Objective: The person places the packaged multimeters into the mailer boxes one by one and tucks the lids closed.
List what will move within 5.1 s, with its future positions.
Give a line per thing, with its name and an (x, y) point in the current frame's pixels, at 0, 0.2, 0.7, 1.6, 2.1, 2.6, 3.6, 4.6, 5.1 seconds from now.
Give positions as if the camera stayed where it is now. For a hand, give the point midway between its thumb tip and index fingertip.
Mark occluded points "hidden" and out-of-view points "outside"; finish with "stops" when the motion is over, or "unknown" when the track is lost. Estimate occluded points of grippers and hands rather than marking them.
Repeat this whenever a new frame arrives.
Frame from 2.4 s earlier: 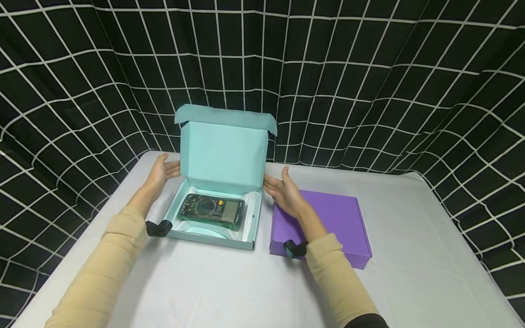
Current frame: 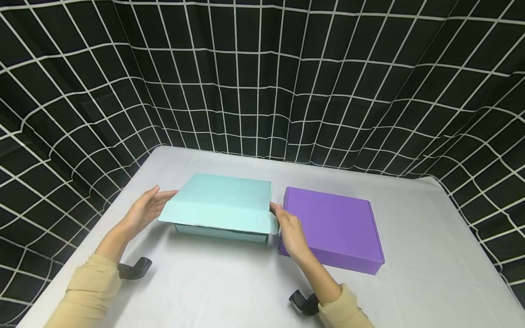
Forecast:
left hand: (172, 189) (173, 191) (166, 208) (170, 222) (172, 229) (173, 230) (179, 225) stops
right hand: (280, 204) (277, 205) (281, 222) (273, 232) (274, 233) (277, 232) (270, 238) (266, 241) (266, 241)

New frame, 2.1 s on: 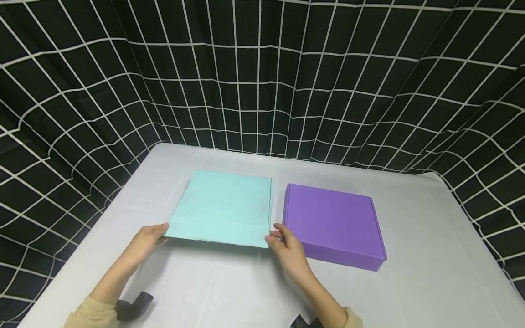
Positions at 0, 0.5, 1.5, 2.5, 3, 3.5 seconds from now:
right hand: (275, 231) (278, 229) (271, 235) stops

